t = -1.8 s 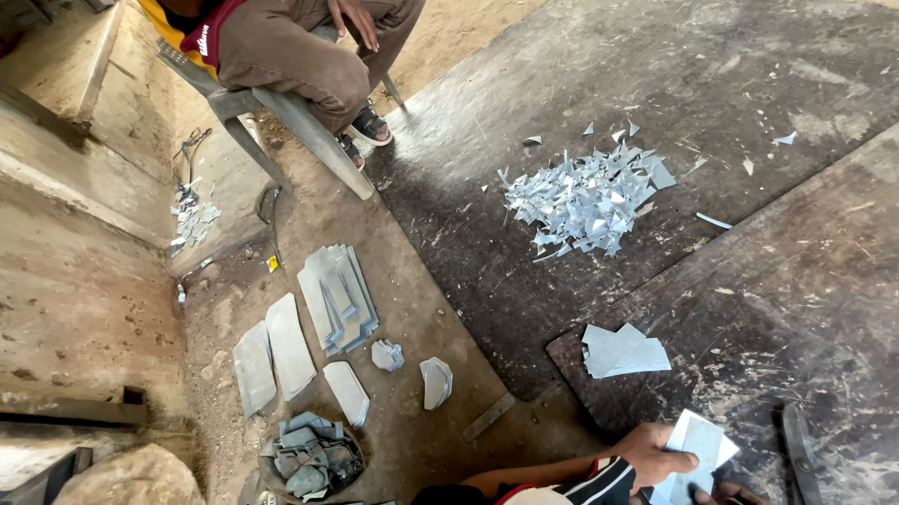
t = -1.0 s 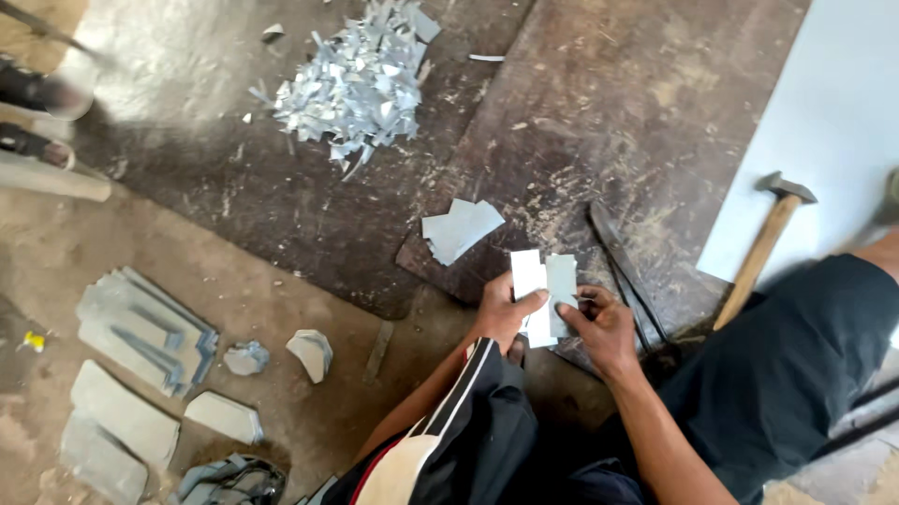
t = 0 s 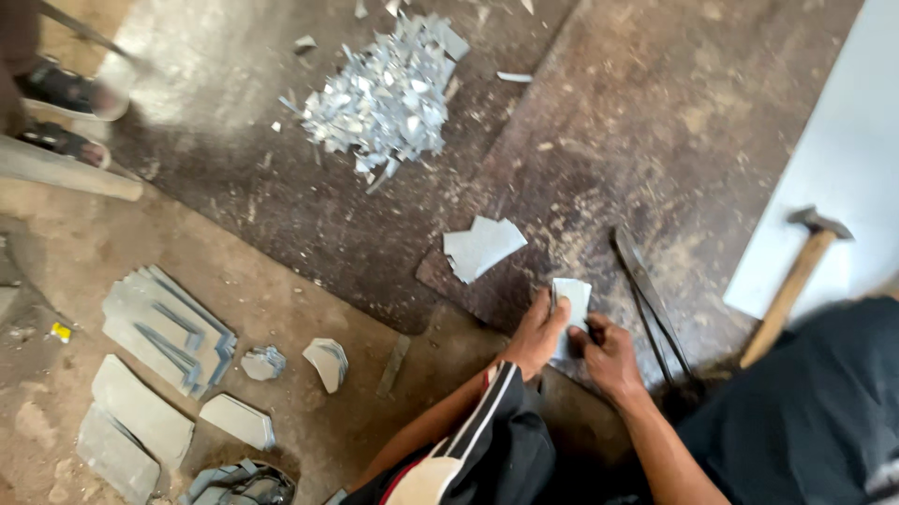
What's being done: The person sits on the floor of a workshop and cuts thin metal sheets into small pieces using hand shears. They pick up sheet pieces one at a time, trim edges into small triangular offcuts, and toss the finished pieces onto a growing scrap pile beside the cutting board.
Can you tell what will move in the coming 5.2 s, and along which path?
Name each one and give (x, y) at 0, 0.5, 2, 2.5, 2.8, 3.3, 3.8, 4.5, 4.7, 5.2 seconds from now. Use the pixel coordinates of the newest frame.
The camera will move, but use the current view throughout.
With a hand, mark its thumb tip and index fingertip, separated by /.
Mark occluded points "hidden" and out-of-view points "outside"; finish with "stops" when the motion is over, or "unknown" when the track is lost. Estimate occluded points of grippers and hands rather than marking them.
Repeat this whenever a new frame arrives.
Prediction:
dark metal hand shears: (642, 292) (642, 292) (642, 292) (642, 292) (642, 292) (642, 292) (642, 292) (635, 299) (641, 330) (643, 329)
small stack of metal strips: (569, 310) (576, 287) (586, 329) (585, 331) (593, 336) (601, 332) (586, 323) (538, 283) (532, 279) (537, 238)
left hand: (566, 300)/(568, 287) (542, 300)/(548, 291) (571, 349)/(568, 350) (567, 349)/(563, 348) (575, 350)/(579, 317) (579, 351)/(585, 299) (563, 314)/(573, 311) (517, 284)/(523, 282) (510, 280)/(517, 279) (515, 238)/(521, 240)
right hand: (572, 330)/(572, 327) (588, 309)/(589, 289) (610, 342)/(618, 319) (605, 347)/(615, 322) (610, 338)/(609, 343) (621, 334)/(619, 338) (610, 327)/(607, 334) (627, 352)/(648, 352) (632, 353)/(622, 362) (614, 368)/(613, 389)

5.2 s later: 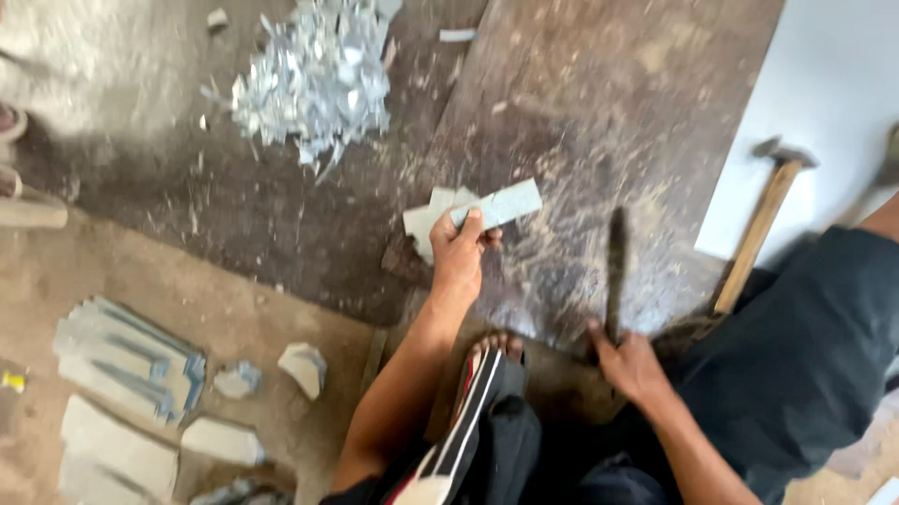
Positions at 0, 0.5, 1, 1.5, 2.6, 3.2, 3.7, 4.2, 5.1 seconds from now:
dark metal hand shears: (615, 288) (566, 237) (553, 217) (553, 216) (559, 216) (563, 218) (584, 269) (626, 264) (626, 264)
small stack of metal strips: (499, 206) (544, 150) (534, 134) (532, 131) (541, 142) (534, 153) (488, 130) (558, 195) (560, 202)
left hand: (475, 209)/(482, 210) (522, 148)/(524, 156) (512, 139)/(514, 144) (505, 145)/(513, 146) (516, 132)/(513, 141) (510, 141)/(506, 149) (462, 126)/(472, 125) (545, 181)/(546, 175) (531, 202)/(532, 169)
right hand: (592, 326)/(594, 345) (562, 281)/(554, 264) (548, 250)/(548, 251) (546, 245)/(544, 245) (549, 252)/(546, 249) (543, 261)/(541, 248) (570, 281)/(557, 274) (586, 215)/(588, 202) (572, 229)/(567, 223)

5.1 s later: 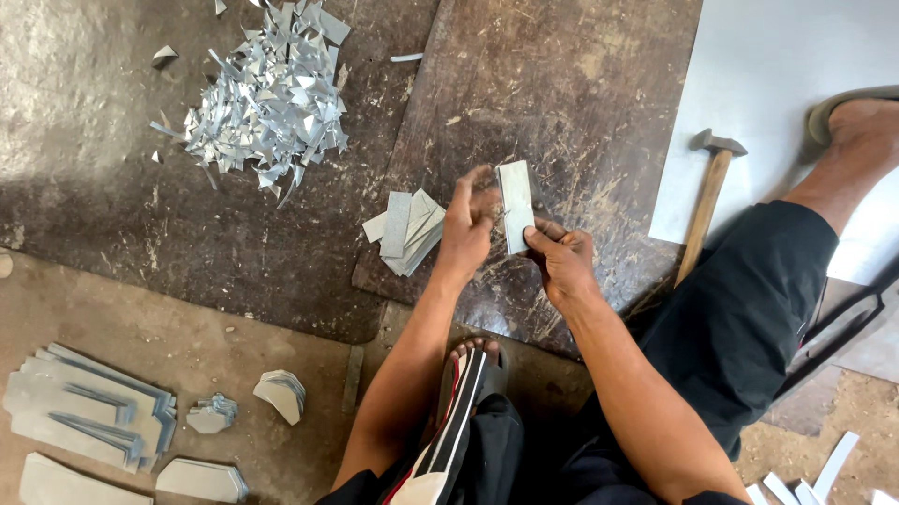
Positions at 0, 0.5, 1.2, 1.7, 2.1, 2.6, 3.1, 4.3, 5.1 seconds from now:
dark metal hand shears: (546, 267) (546, 267) (546, 267) (546, 267) (546, 267) (545, 239) (540, 225) (507, 241) (501, 241)
small stack of metal strips: (517, 206) (496, 219) (528, 259) (528, 254) (518, 271) (480, 236) (453, 192) (489, 177) (473, 173)
left hand: (489, 209)/(487, 177) (481, 227)/(480, 230) (509, 259)/(512, 238) (509, 279)/(507, 225) (503, 275)/(506, 272) (466, 250)/(475, 247) (441, 206)/(449, 204) (472, 189)/(480, 190) (468, 193)/(477, 190)
right hand: (531, 231)/(526, 226) (536, 242)/(543, 213) (546, 245)/(541, 245) (555, 245)/(551, 252) (541, 255)/(540, 261) (552, 296)/(570, 288) (550, 287)/(556, 291) (528, 287)/(527, 287) (519, 290)/(510, 268)

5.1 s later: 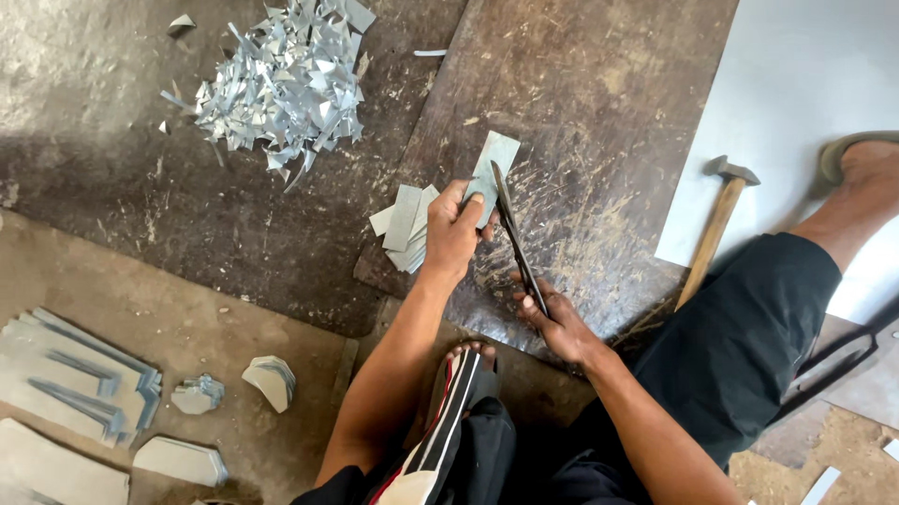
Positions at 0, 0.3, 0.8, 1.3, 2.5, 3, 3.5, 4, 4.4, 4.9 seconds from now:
dark metal hand shears: (518, 250) (512, 248) (513, 254) (537, 278) (559, 234) stops
small stack of metal strips: (489, 177) (489, 181) (487, 192) (447, 176) (515, 230) (517, 233) (524, 242) (482, 221) (498, 241) (507, 255)
left hand: (482, 196)/(491, 195) (481, 201)/(490, 201) (477, 211)/(486, 211) (446, 196)/(452, 194) (498, 249)/(509, 238) (501, 254)/(504, 234) (504, 260)/(506, 238) (474, 245)/(476, 229) (495, 259)/(498, 253) (500, 265)/(504, 274)
right hand: (522, 298)/(514, 276) (518, 298)/(514, 286) (515, 300)/(511, 285) (539, 314)/(529, 304) (531, 251)/(558, 259) (529, 253)/(528, 249) (532, 260)/(540, 253) (534, 245)/(530, 241) (524, 239)/(528, 236) (525, 251)/(534, 267)

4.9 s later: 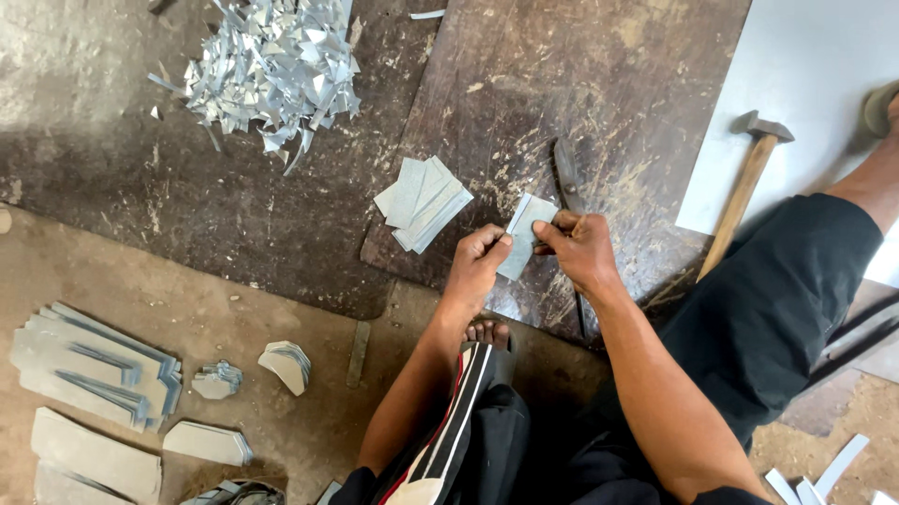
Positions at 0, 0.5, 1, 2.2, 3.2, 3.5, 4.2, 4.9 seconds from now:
small stack of metal strips: (517, 229) (330, 232) (308, 247) stops
notched metal template strip: (531, 234) (544, 263) (540, 271) (547, 282) (568, 267) (568, 269) (566, 276) (563, 281)
plain rectangular metal strip: hidden hidden hidden (401, 195) (510, 239) (540, 267) hidden hidden
left hand: (510, 239)/(515, 248) (320, 238)/(320, 231) (369, 207)/(350, 185) (407, 208)/(407, 201) (512, 248)/(513, 265) (539, 272)/(537, 291) (395, 201)/(377, 179) (389, 204)/(367, 182)
right hand: (536, 223)/(546, 239) (559, 250)/(556, 253) (549, 256)/(548, 263) (552, 262)/(552, 269) (564, 256)/(561, 250) (566, 258)/(563, 252) (564, 263)/(560, 255) (559, 267)/(555, 260)

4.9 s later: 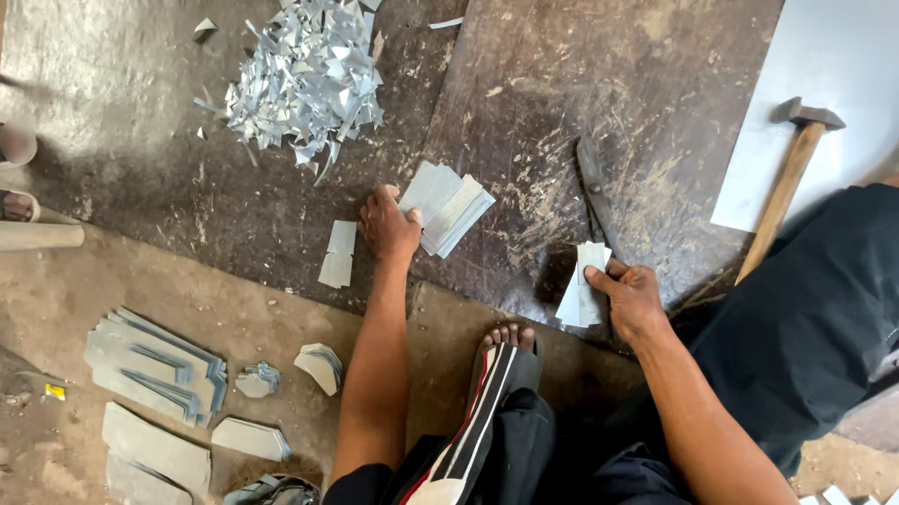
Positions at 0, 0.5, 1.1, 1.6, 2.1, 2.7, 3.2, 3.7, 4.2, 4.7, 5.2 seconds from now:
notched metal template strip: (591, 283) (574, 270) (566, 256) (539, 242) (540, 244) (563, 277) (558, 279) (562, 283) (594, 276) (581, 289) (547, 271)
plain rectangular metal strip: (420, 195) (536, 251) hidden hidden hidden hidden hidden hidden hidden hidden hidden
left hand: (415, 210)/(393, 189) (524, 261)/(524, 261) (556, 283)/(550, 266) (509, 259)/(506, 253) (510, 259)/(510, 252) (550, 277)/(547, 272) (548, 274)/(538, 274) (549, 279)/(540, 279) (568, 301)/(572, 250) (575, 294)/(580, 260) (528, 285)/(540, 281)
right hand: (587, 269)/(583, 262) (571, 262)/(571, 255) (562, 264)/(560, 248) (550, 282)/(563, 283) (551, 276)/(558, 272) (586, 274)/(585, 279) (578, 282)/(591, 252) (586, 310)/(597, 276) (614, 279)/(613, 277) (606, 287)/(605, 294) (603, 287)/(620, 275)

